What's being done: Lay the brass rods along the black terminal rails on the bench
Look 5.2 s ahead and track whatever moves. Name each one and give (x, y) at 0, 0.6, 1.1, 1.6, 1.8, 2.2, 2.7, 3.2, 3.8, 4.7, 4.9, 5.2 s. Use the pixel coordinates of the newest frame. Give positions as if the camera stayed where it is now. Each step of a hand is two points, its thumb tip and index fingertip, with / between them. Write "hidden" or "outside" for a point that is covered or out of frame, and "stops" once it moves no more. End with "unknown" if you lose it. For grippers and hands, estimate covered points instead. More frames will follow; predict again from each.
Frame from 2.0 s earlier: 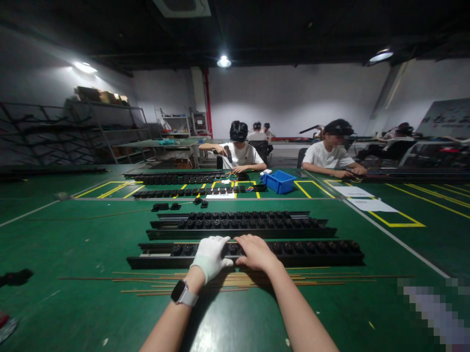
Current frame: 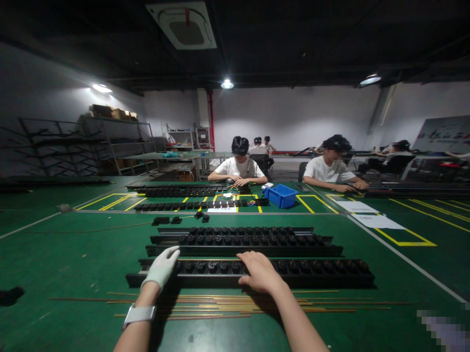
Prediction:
left hand: (178, 251)/(179, 248) (199, 257)/(204, 250) (197, 261)/(204, 255) (198, 260)/(202, 256) (199, 258)/(199, 261) (203, 253)/(206, 248) (225, 260)/(227, 256) stops
right hand: (240, 283)/(237, 256) (240, 283)/(236, 256) (240, 283)/(237, 256) (239, 281)/(237, 254) (235, 279)/(237, 254) (235, 277)/(237, 254) (234, 283)/(237, 255) (234, 278)/(237, 250) (236, 281)/(237, 253) (242, 285)/(246, 259) stops

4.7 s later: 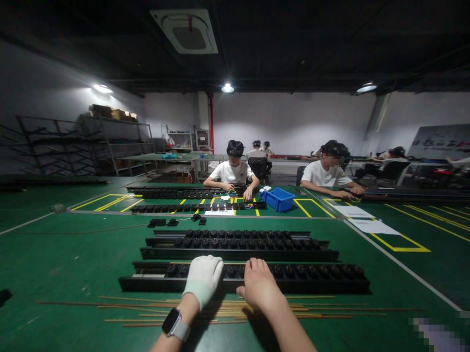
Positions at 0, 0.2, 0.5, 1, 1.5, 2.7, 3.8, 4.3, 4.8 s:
left hand: (221, 263)/(221, 264) (221, 262)/(221, 264) (222, 262)/(222, 263) (232, 277)/(236, 258) (232, 277)/(232, 258) (214, 263)/(209, 250) (201, 260)/(195, 249) (203, 261)/(197, 250) (207, 262)/(205, 252)
right hand: (238, 289)/(242, 263) (238, 287)/(242, 260) (238, 285)/(241, 263) (245, 283)/(243, 260) (247, 284)/(241, 262) (247, 282)/(242, 263) stops

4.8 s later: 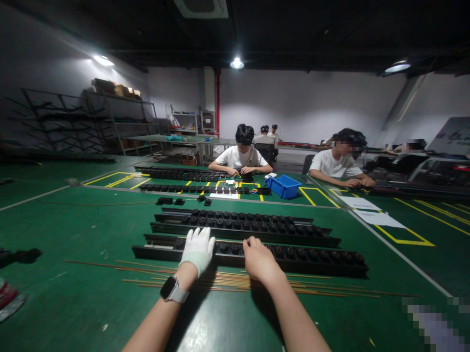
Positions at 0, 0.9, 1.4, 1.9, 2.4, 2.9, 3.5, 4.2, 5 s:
thin brass rod: (236, 242) (236, 242) (235, 242) (234, 242) (234, 242) (234, 241) (234, 241) (234, 241) (225, 245)
left hand: (212, 238)/(210, 229) (226, 245)/(224, 232) (230, 248)/(228, 235) (229, 248)/(228, 235) (229, 248)/(228, 234) (229, 248)/(228, 234) (229, 248)/(229, 234) (229, 247)/(229, 233) (226, 236)/(224, 221)
right hand: (251, 257)/(245, 242) (251, 256)/(244, 242) (244, 256)/(238, 238) (245, 257)/(235, 244) (251, 253)/(241, 248) (259, 250)/(248, 245) (268, 246)/(257, 245) (262, 240)/(262, 243) (279, 276)/(274, 280)

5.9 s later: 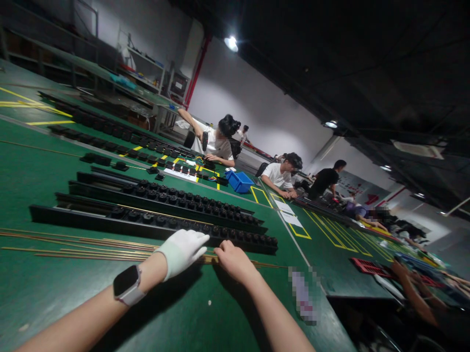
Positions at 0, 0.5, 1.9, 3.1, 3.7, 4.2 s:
thin brass rod: (197, 254) (209, 233) (210, 224) stops
left hand: (205, 247)/(209, 239) (220, 240)/(221, 239) (221, 234)/(226, 227) stops
right hand: (220, 257)/(216, 254) (250, 248)/(240, 237) (251, 233)/(241, 230) (257, 229)/(254, 225) (248, 230)/(244, 225) (241, 231)/(237, 224)

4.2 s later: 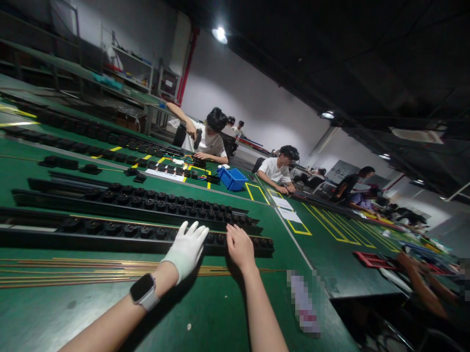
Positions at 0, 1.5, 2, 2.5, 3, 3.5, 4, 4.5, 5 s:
right hand: (229, 235)/(224, 227) (220, 237)/(216, 226) (234, 234)/(229, 226) (265, 239)/(272, 226) (259, 250)/(263, 233) (252, 254)/(254, 233) (244, 254)/(242, 233) (237, 253)/(235, 230) (227, 252)/(224, 229)

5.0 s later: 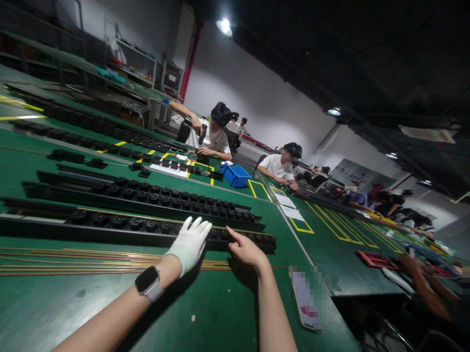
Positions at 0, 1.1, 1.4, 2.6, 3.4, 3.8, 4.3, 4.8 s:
right hand: (230, 248)/(228, 226) (229, 249)/(226, 226) (234, 245)/(234, 224) (257, 247)/(258, 229) (269, 249)/(271, 233) (265, 251)/(266, 233) (257, 248)/(256, 229) (246, 247)/(241, 228)

